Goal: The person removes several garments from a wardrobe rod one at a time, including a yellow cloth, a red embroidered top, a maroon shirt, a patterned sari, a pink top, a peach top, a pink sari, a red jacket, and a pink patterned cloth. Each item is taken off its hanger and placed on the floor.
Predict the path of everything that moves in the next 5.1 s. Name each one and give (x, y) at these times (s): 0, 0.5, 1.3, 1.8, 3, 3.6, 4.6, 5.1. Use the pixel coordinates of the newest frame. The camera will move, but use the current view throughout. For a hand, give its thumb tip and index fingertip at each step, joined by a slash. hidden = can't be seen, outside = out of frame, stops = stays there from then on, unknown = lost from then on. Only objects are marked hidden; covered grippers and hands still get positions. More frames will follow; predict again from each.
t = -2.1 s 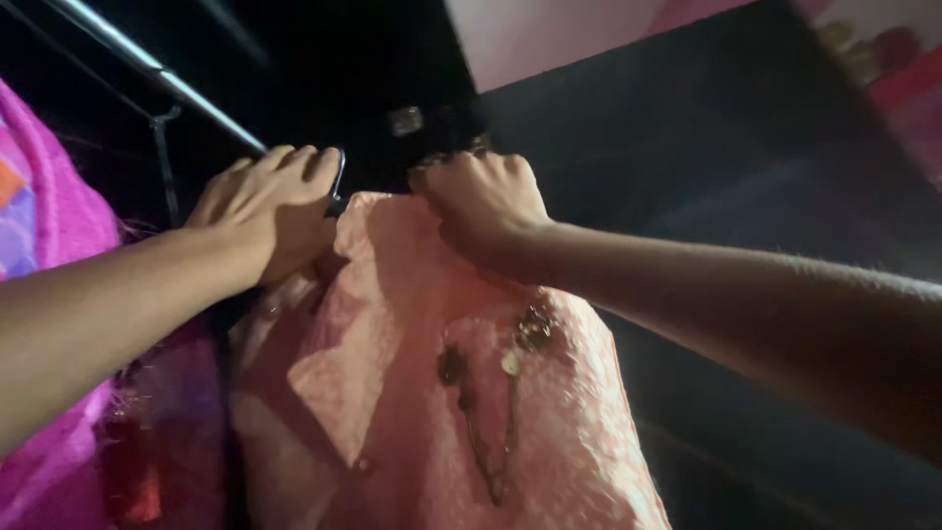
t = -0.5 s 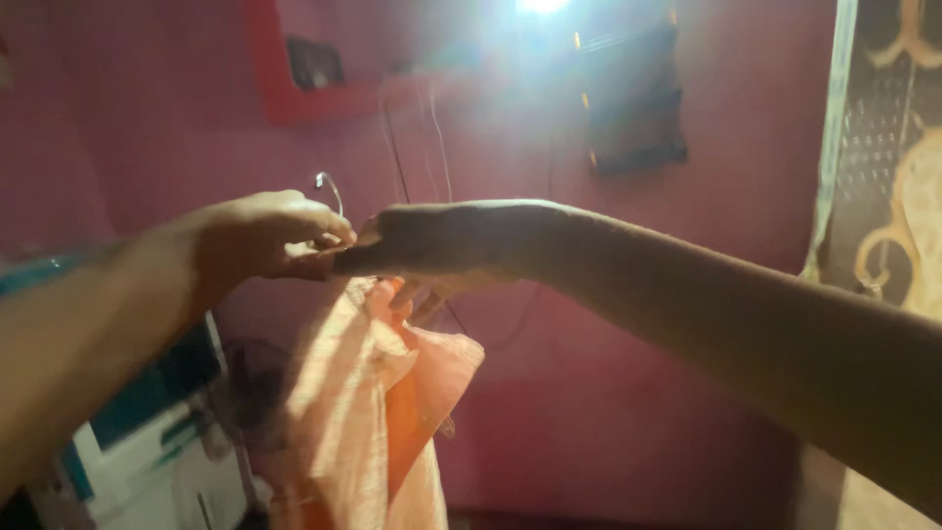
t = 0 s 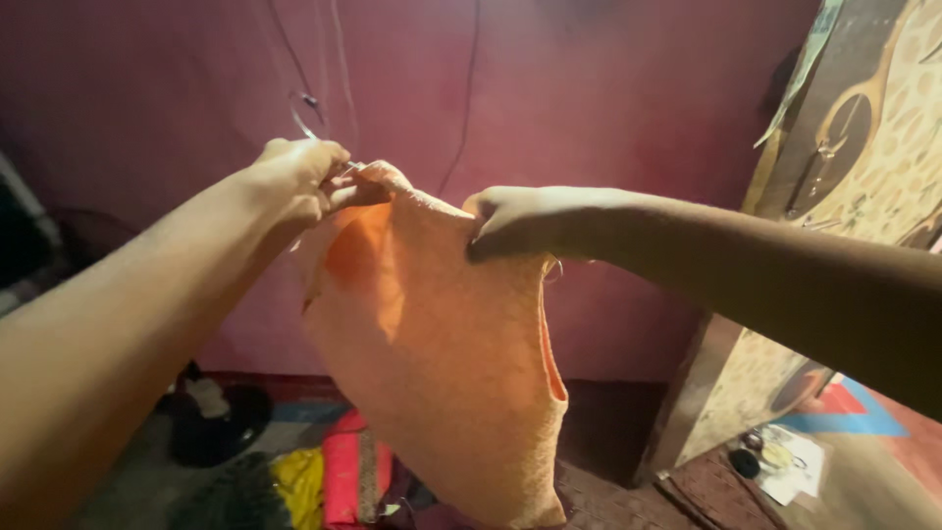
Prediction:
peach sleeveless vest on a hanger: (449, 353) (500, 331) (540, 364) (521, 391) (521, 391) hidden hidden hidden
left hand: (341, 150)/(346, 156) (476, 218)/(467, 228) (496, 354)/(498, 360) (439, 421)/(425, 425) (389, 222)/(354, 128) unknown
right hand: (480, 262)/(469, 249) (545, 270)/(518, 257) (557, 326)/(546, 309) (459, 454)/(452, 421) (469, 239)/(418, 155) unknown

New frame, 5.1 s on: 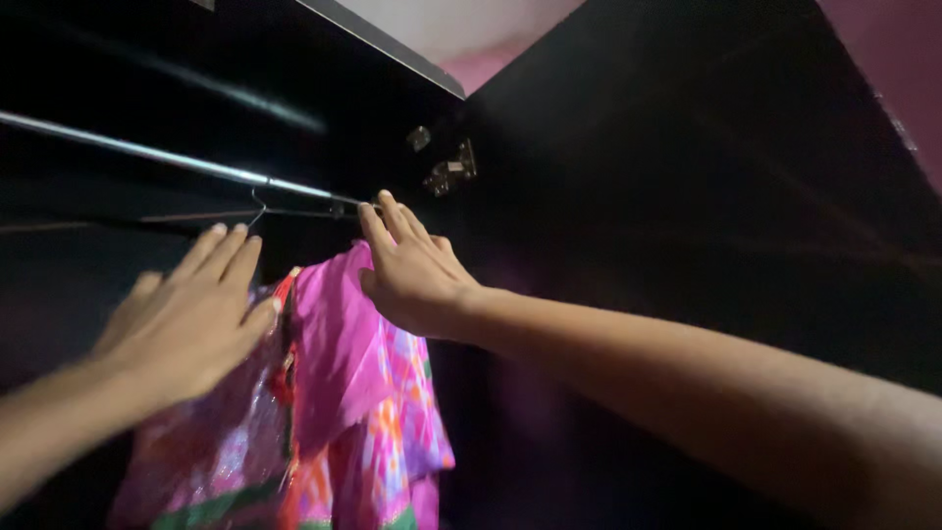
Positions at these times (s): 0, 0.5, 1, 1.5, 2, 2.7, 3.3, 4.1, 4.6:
pink and purple multicolored sari on a hanger: (302, 397) (288, 409) (265, 412) (310, 414) (361, 416) outside outside hidden hidden
left hand: (267, 308)/(239, 245) (318, 308)/(295, 269) (252, 308)/(270, 295) (281, 285)/(284, 287) (309, 303)/(304, 306) (359, 326)/(355, 357) (830, 310)/(807, 354) unknown
right hand: (366, 275)/(373, 203) (336, 256)/(363, 228) (358, 242)/(352, 240) (333, 206)/(331, 201) (341, 231)/(332, 219) (559, 259)/(549, 259) outside unknown

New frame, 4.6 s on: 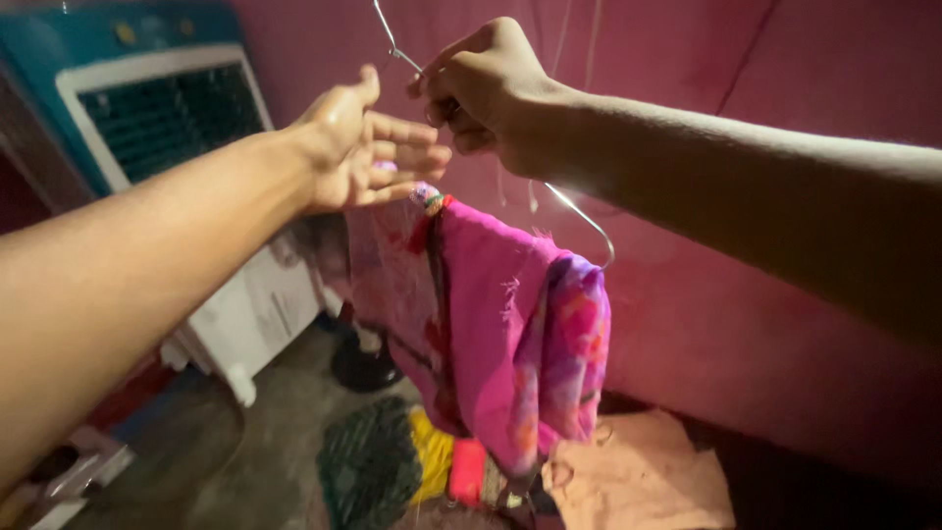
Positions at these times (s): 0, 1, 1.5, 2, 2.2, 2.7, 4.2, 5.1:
pink and purple multicolored sari on a hanger: (471, 324) (324, 432) (375, 474) (388, 459) stops
left hand: (370, 70)/(431, 138) (294, 399)/(299, 402) (423, 439)/(422, 431) (427, 412)/(413, 387) (436, 375)/(421, 345) (339, 304)/(376, 258) outside unknown
right hand: (426, 84)/(418, 93) (333, 472)/(336, 453) (421, 487)/(421, 482) (477, 427)/(459, 395) (483, 380)/(470, 348) (524, 219)/(494, 210) (135, 184)/(22, 130) unknown

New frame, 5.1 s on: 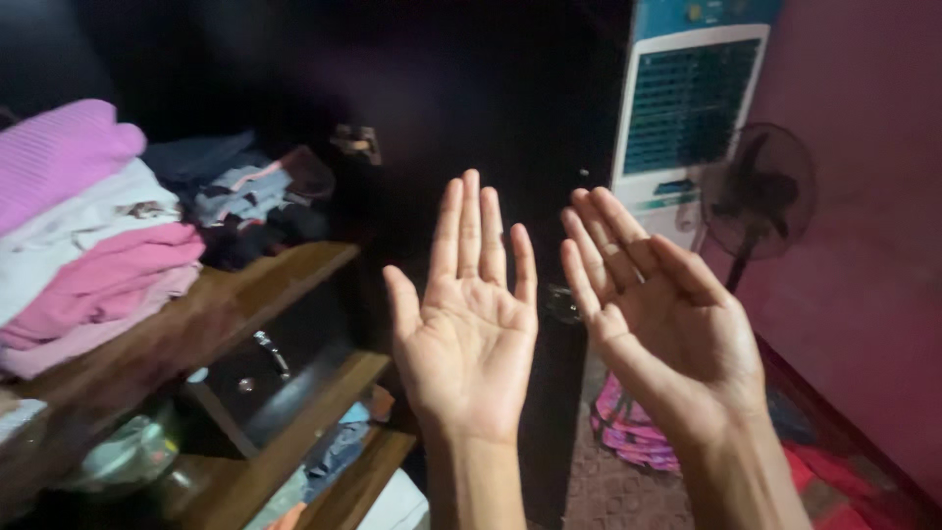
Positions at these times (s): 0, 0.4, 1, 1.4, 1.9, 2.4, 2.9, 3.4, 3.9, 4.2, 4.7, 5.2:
left hand: (378, 260)/(453, 180) (84, 161)/(177, 57) outside unknown
right hand: (659, 242)/(598, 190) (486, 16)/outside outside outside unknown

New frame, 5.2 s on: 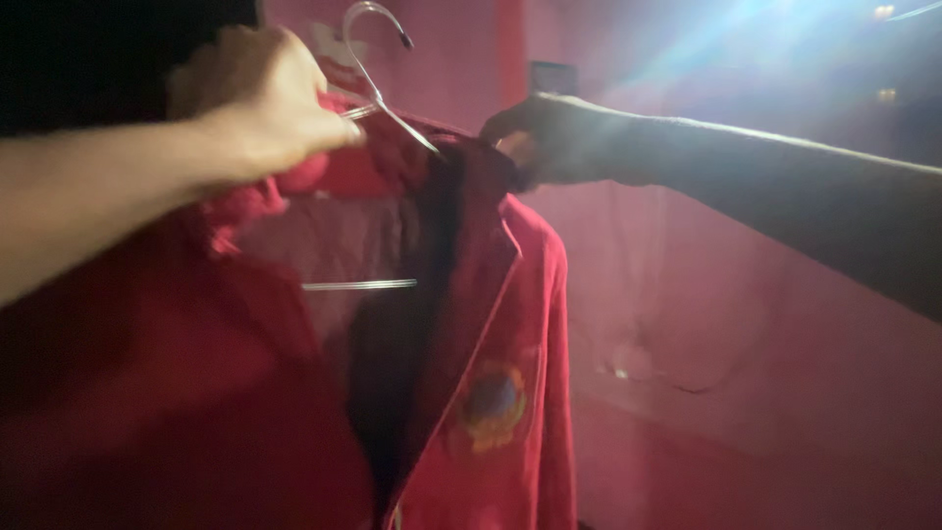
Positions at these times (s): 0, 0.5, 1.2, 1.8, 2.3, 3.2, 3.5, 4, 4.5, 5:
red jacket with a crest on a hanger: (339, 375) (657, 458) outside outside outside outside stops
left hand: (347, 138)/(306, 131) (654, 336)/(635, 326) (801, 472)/(784, 466) outside outside (727, 458)/(742, 478) (720, 452)/(769, 436) (708, 529)/(737, 468) (641, 502)/(672, 437) outside/(474, 446)
right hand: (516, 180)/(482, 159) (711, 345)/(694, 359) outside/(803, 490) outside outside (897, 483)/(906, 492) outside/(887, 429) outside/(915, 452) (881, 438)/(818, 405) (653, 437)/(605, 405)

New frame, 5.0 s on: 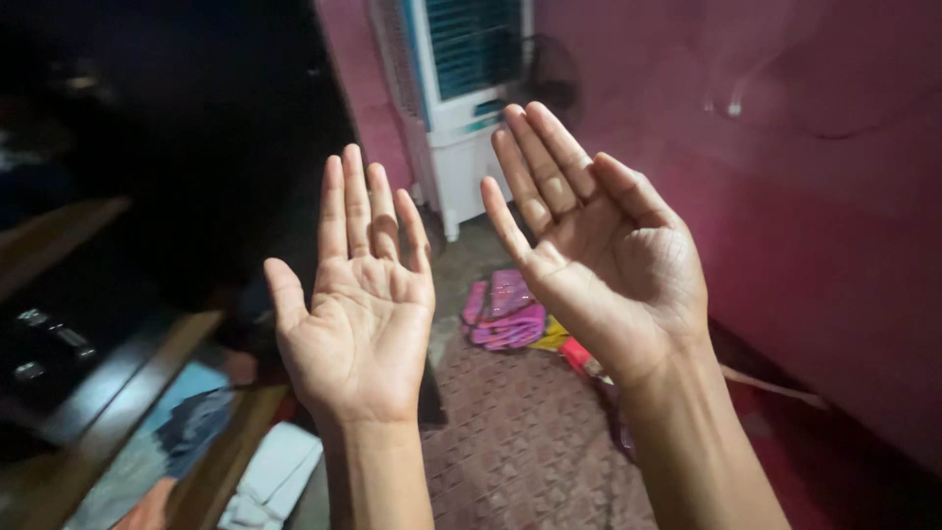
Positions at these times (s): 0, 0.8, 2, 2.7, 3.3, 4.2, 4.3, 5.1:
left hand: (258, 255)/(333, 159) outside unknown
right hand: (605, 159)/(538, 104) (129, 165)/(62, 133) unknown

